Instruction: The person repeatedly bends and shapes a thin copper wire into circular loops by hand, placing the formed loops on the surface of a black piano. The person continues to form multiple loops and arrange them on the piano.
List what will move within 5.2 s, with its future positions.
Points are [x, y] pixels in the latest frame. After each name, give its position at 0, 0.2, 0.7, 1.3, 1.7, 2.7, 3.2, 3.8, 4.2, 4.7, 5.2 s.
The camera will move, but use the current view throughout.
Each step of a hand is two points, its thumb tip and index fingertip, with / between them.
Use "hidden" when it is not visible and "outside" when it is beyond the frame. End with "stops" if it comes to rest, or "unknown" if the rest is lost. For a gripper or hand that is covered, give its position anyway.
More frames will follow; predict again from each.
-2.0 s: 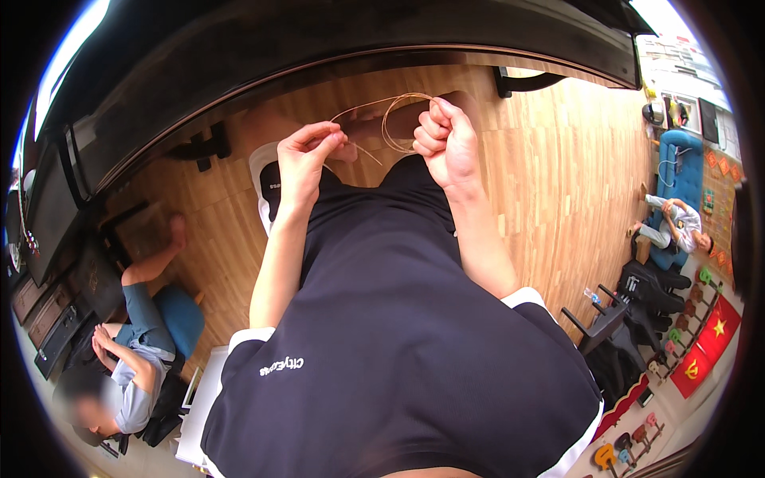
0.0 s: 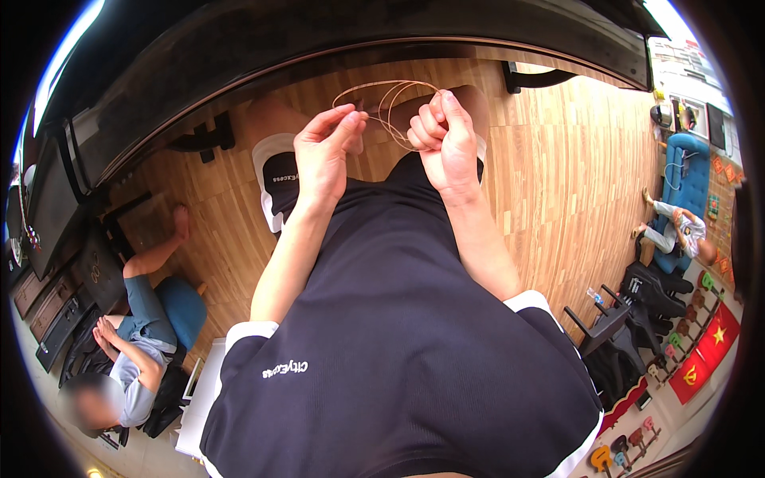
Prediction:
coiled copper wire: [394, 105] [398, 99] [389, 104] [419, 100] [401, 95] [381, 93] [394, 83] [383, 97] [379, 101] [380, 94] [382, 93]
left hand: [353, 117]/[352, 106] [376, 126]/[380, 118] [401, 147]/[397, 124] [396, 166]/[399, 151] [366, 127]/[366, 117] [371, 126]/[379, 120] [353, 114]/[363, 109] [343, 110]/[343, 102] [340, 110]/[342, 102] [360, 124]/[367, 118] [375, 128]/[379, 124]
right hand: [449, 92]/[443, 121] [453, 91]/[444, 119] [440, 98]/[430, 129] [466, 87]/[456, 114] [438, 93]/[426, 100] [403, 109]/[395, 112] [411, 104]/[402, 104] [404, 114]/[394, 120] [397, 118]/[390, 127] [398, 116]/[392, 123] [399, 116]/[391, 120]

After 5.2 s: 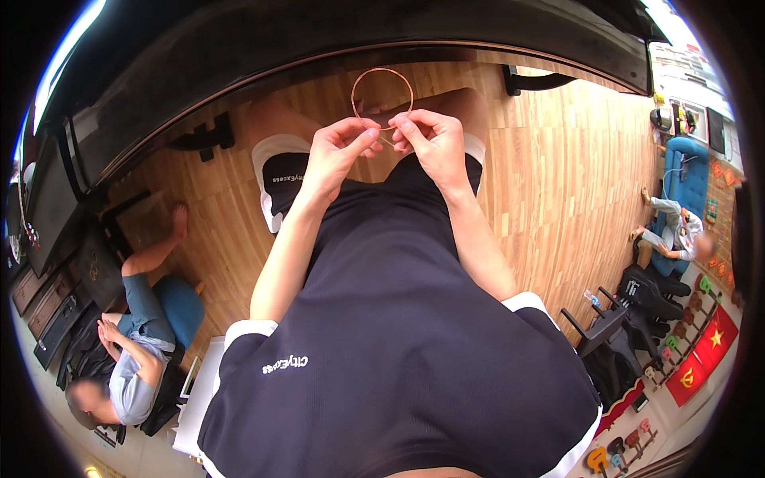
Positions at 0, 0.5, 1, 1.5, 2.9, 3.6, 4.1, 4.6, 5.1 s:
coiled copper wire: [382, 97] [379, 101] [384, 109] [381, 115] [387, 147] [380, 137] [378, 145] [366, 145] [376, 140]
left hand: [375, 132]/[379, 127] [375, 137]/[375, 129] [360, 127]/[360, 121] [339, 117]/[336, 116] [365, 129]/[367, 151] [360, 135]/[360, 126] [361, 141]/[370, 139] [356, 136]/[371, 134] [359, 140]/[359, 133]
right hand: [399, 119]/[392, 123] [399, 117]/[392, 120] [397, 119]/[390, 123] [395, 120]/[387, 125] [402, 123]/[395, 107] [398, 128]/[395, 124] [392, 132]/[385, 127] [388, 133]/[380, 129] [393, 128]/[386, 125]

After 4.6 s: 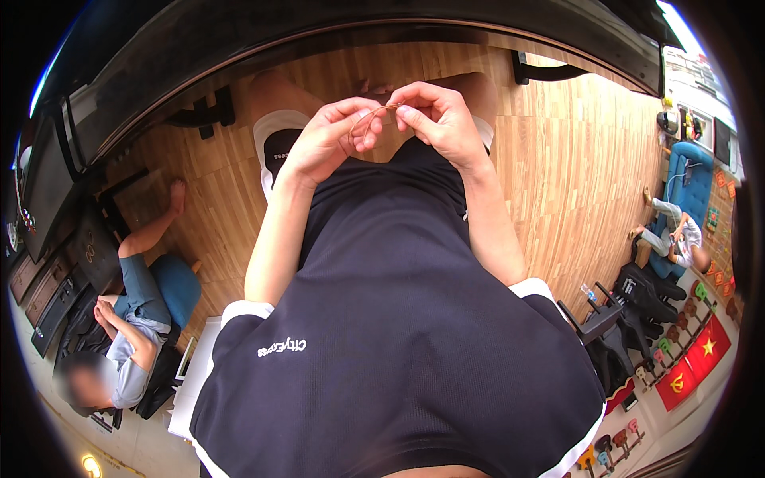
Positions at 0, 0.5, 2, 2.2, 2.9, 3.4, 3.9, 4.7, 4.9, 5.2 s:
coiled copper wire: [375, 122] [386, 117] [383, 117] [384, 115] outside hidden hidden hidden hidden hidden
left hand: [366, 112]/[381, 111] [368, 117]/[368, 109] [360, 110]/[362, 106] [360, 111]/[360, 110] [145, 15]/[153, 15] unknown
right hand: [399, 111]/[391, 106] [403, 105]/[396, 102] [404, 105]/[400, 97] [405, 106]/[402, 96] [478, 217]/[485, 210] outside outside/[596, 477] outside stops

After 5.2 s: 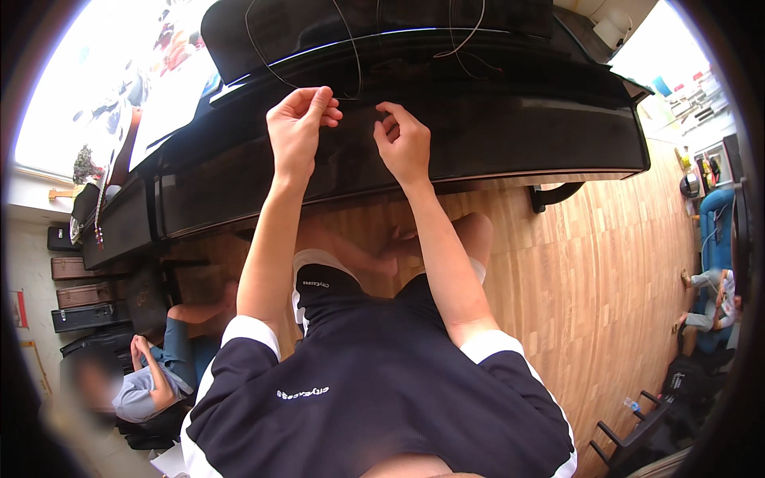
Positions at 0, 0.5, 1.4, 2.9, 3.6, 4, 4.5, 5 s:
thin silver wire: [265, 62] [306, 61] [168, 176] [218, 19] [280, 222] [295, 229] [320, 306] [310, 344]
left hand: [328, 88]/[334, 92] [334, 111]/[338, 115] [186, 109]/[198, 107] unknown
right hand: [379, 125]/[380, 108] [373, 125]/[371, 121] [387, 125]/[382, 135] [381, 130]/[376, 142] [399, 201]/[411, 235] [377, 238]/[382, 262] [367, 260]/[380, 289] [369, 237]/[361, 243]

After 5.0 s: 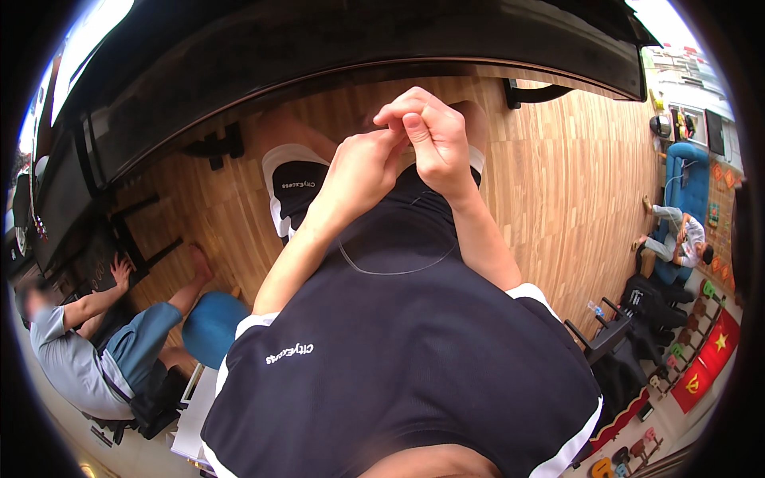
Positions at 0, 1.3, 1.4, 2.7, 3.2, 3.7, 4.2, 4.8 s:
thin silver wire: [388, 272] [349, 161] [366, 167] [413, 130] [425, 107] [433, 97] [409, 120] [395, 128]
left hand: [398, 149]/[397, 149] [284, 131]/[293, 130] [289, 135]/[298, 135] [400, 156]/[407, 143] [402, 147]/[405, 146] [389, 131]/[394, 125] [381, 123]/[387, 115] [379, 126]/[380, 115]
right hand: [401, 111]/[386, 121] [384, 164]/[417, 166] [385, 170]/[419, 171] [402, 161]/[371, 162] [398, 128]/[378, 119] [402, 113]/[408, 119] [392, 141]/[417, 155] [389, 144]/[411, 162]

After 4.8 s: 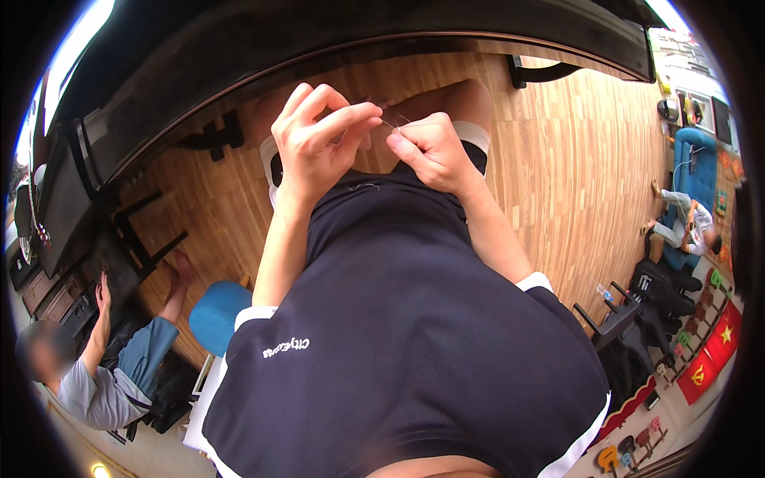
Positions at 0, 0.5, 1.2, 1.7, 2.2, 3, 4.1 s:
thin silver wire: [394, 122] [391, 128] [385, 229] [421, 112] [422, 148] [392, 140] [375, 185]
left hand: [376, 120]/[376, 109] [371, 112]/[370, 104] [404, 163]/[411, 152] [378, 133]/[389, 134] [383, 194]/[387, 186] [374, 194]/[374, 194] [361, 189]/[365, 180]
right hand: [388, 140]/[414, 157] [391, 149]/[418, 164] [378, 168]/[379, 171] [407, 134]/[423, 141] [461, 116]/[484, 133] [426, 132]/[444, 145] [380, 191]/[414, 198]

